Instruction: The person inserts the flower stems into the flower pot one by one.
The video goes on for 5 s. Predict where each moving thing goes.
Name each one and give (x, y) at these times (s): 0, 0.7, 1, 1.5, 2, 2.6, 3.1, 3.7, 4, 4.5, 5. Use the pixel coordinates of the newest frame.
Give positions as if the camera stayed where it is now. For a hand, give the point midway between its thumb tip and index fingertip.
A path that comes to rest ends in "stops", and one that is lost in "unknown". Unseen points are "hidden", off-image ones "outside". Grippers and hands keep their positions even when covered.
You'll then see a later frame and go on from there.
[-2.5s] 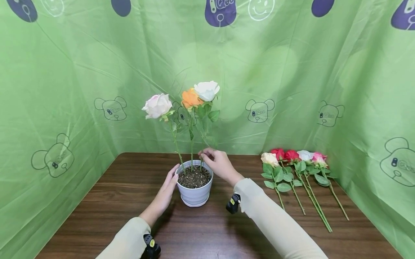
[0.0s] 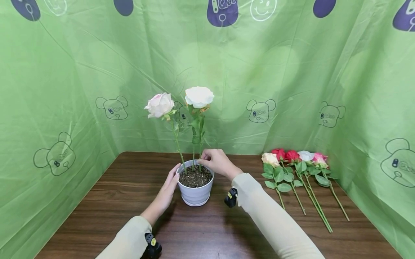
right hand: (198, 163) (198, 163) (198, 163) (200, 160) (204, 161) (216, 164) (233, 166) (258, 175) (269, 184) (278, 194) (279, 196)

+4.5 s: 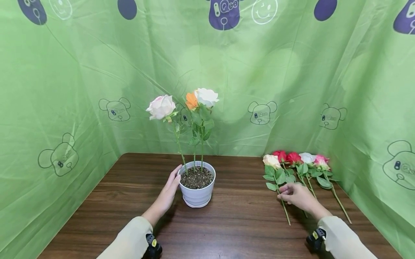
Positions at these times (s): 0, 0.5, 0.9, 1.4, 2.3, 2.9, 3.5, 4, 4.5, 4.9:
peach rose: (277, 185) (277, 185) (277, 185) (277, 184) (272, 178) (268, 167) (261, 151) (251, 142) (239, 133) (224, 128)
right hand: (279, 196) (280, 198) (280, 199) (280, 197) (275, 190) (270, 183) (262, 175) (249, 166) (236, 160) (221, 157)

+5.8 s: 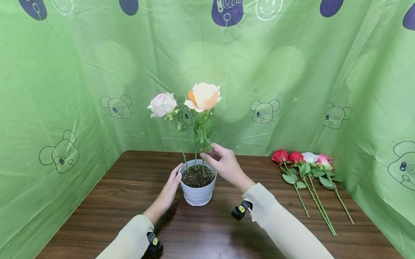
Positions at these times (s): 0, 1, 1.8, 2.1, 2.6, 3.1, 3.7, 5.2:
peach rose: (204, 126) (191, 131) (183, 138) (183, 140) (182, 142) stops
right hand: (200, 155) (188, 158) (184, 164) (183, 165) (185, 168) (182, 169) (186, 172) (182, 169)

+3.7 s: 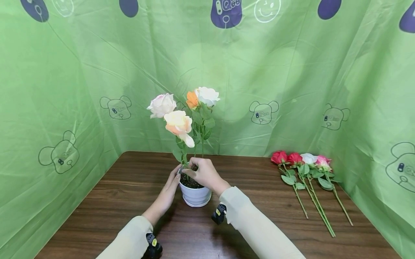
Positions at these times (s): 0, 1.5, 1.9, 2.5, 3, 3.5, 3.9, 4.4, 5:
right hand: (185, 172) (181, 169) (181, 167) (192, 171) (206, 172) (230, 175) (255, 179) (282, 185) (297, 193)

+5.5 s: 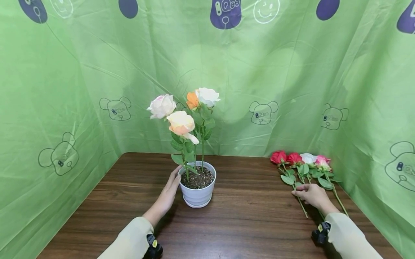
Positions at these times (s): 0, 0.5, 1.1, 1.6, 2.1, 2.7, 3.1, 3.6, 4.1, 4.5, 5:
red rose: (290, 180) (291, 180) (291, 174) (292, 164) (286, 155) (264, 145) (251, 140) (233, 134) (218, 124) (211, 126) (202, 130)
right hand: (296, 193) (297, 194) (298, 190) (295, 182) (286, 176) (264, 169) (250, 166) (232, 161) (216, 152) (206, 150) (199, 151)

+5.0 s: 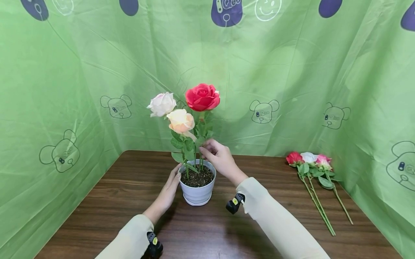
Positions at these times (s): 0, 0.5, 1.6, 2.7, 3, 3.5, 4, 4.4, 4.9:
red rose: (202, 129) (198, 131) (197, 140) stops
right hand: (199, 149) (196, 153) (194, 162) (194, 163) (194, 163) (198, 162) (208, 162) (221, 163) (249, 168)

